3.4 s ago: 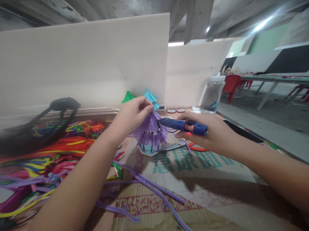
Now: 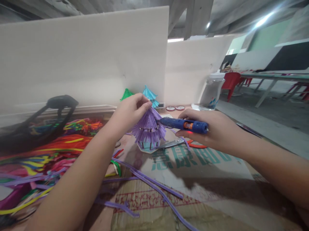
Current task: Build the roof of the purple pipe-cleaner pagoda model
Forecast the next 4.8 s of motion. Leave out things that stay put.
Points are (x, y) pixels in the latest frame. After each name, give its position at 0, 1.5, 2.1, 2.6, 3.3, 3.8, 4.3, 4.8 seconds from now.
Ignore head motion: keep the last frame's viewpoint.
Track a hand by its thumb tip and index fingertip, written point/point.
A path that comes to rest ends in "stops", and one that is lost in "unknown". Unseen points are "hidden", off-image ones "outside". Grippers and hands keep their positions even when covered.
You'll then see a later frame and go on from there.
blue hot glue gun: (186, 125) hidden (171, 109) (174, 110) stops
purple pipe cleaner: (187, 144) (187, 144) (187, 144) (187, 144) (174, 136) (174, 136) (175, 135) (180, 118)
left hand: (151, 104)/(149, 107) (149, 103)/(147, 107) (149, 103)/(146, 107) (149, 103)/(146, 107) (148, 103)/(146, 106) (146, 100)/(145, 98) (142, 96)/(143, 95) (150, 96)/(154, 92)
right hand: (177, 134)/(179, 122) (178, 113)/(181, 110) (172, 116)/(173, 114) (183, 113)/(185, 114) (171, 133)/(176, 137) (172, 132)/(176, 135) (174, 132)/(178, 135) (179, 121)/(185, 125)

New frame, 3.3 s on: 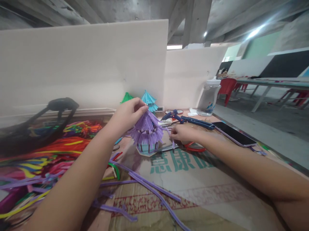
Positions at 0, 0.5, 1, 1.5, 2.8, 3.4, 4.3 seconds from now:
purple pipe cleaner: (172, 140) (172, 140) (173, 138) (177, 124) (173, 133) (165, 125) (170, 144)
left hand: (148, 107)/(146, 110) (145, 104)/(145, 102) (142, 101)/(143, 100) (149, 101)/(153, 97) (165, 116)/(163, 122) (146, 100)/(147, 102) (148, 105)/(147, 106)
right hand: (169, 137)/(175, 140) (170, 136)/(174, 138) (173, 136)/(176, 139) (177, 125)/(183, 129) (170, 128)/(173, 135) (164, 126)/(169, 133) (158, 133)/(164, 139)

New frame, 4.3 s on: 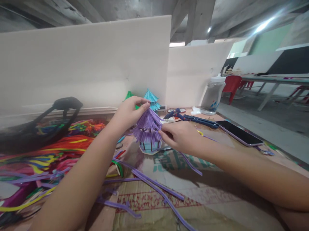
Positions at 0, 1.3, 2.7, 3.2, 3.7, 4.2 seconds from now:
purple pipe cleaner: (173, 142) (166, 140) stops
left hand: (150, 104)/(150, 104) (151, 105)/(150, 109) (151, 105)/(150, 110) (151, 105)/(150, 110) (152, 110)/(151, 110) (155, 118)/(154, 104)
right hand: (161, 131)/(167, 138) (158, 134)/(164, 140) (160, 132)/(166, 137) (160, 132)/(166, 137) (159, 131)/(166, 136) (169, 128)/(170, 129)

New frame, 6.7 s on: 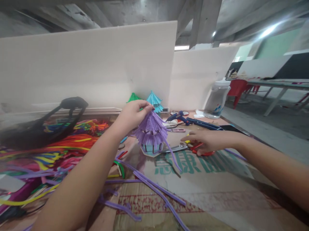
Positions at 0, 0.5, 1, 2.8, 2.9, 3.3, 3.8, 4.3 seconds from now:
purple pipe cleaner: (167, 142) (164, 144) (161, 143) (160, 146) stops
scissors with red and yellow handles: (185, 147) (186, 149) (200, 130) (212, 133) (211, 136) (200, 141) (195, 143) (190, 145)
left hand: (153, 107)/(153, 113) (153, 105)/(153, 110) (151, 104)/(151, 110) (157, 108)/(158, 111) (156, 107)/(156, 111) (159, 108)/(159, 113) (159, 109)/(160, 113) (162, 110)/(162, 114)
right hand: (197, 154)/(182, 143) (201, 151)/(184, 146) (205, 136)/(194, 129) (217, 142)/(199, 136) (214, 145)/(197, 139) (203, 150)/(192, 147) unknown

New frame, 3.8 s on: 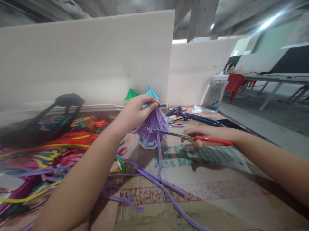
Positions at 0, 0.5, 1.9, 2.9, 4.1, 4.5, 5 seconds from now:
purple pipe cleaner: (159, 142) (159, 143) (163, 162) (163, 162) (165, 116) (168, 114) (165, 116)
scissors with red and yellow handles: (193, 137) (189, 139) (186, 137) (187, 139) stops
left hand: (158, 104)/(159, 108) (160, 105)/(161, 109) (164, 107)/(163, 111) (150, 102)/(150, 104) (158, 110)/(157, 116) (157, 109)/(157, 115) (145, 107)/(144, 115)

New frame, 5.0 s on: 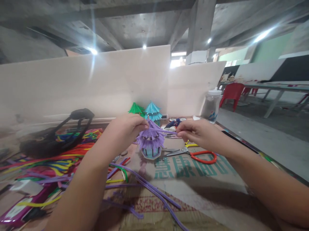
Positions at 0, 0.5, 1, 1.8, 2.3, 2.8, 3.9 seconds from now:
purple pipe cleaner: (163, 132) (166, 134) (166, 136) (172, 132) (168, 149) (166, 158) (166, 155)
left hand: (146, 125)/(145, 131) (146, 128)/(146, 133) (154, 130)/(154, 134) (158, 129)/(156, 133) (145, 148)/(147, 151) (155, 156)/(154, 159) (148, 154)/(148, 157)
right hand: (178, 133)/(178, 137) (187, 132)/(184, 136) (179, 139)/(170, 137) (185, 131)/(182, 133) (182, 150)/(182, 154) (179, 162)/(175, 160) (182, 159)/(181, 161)

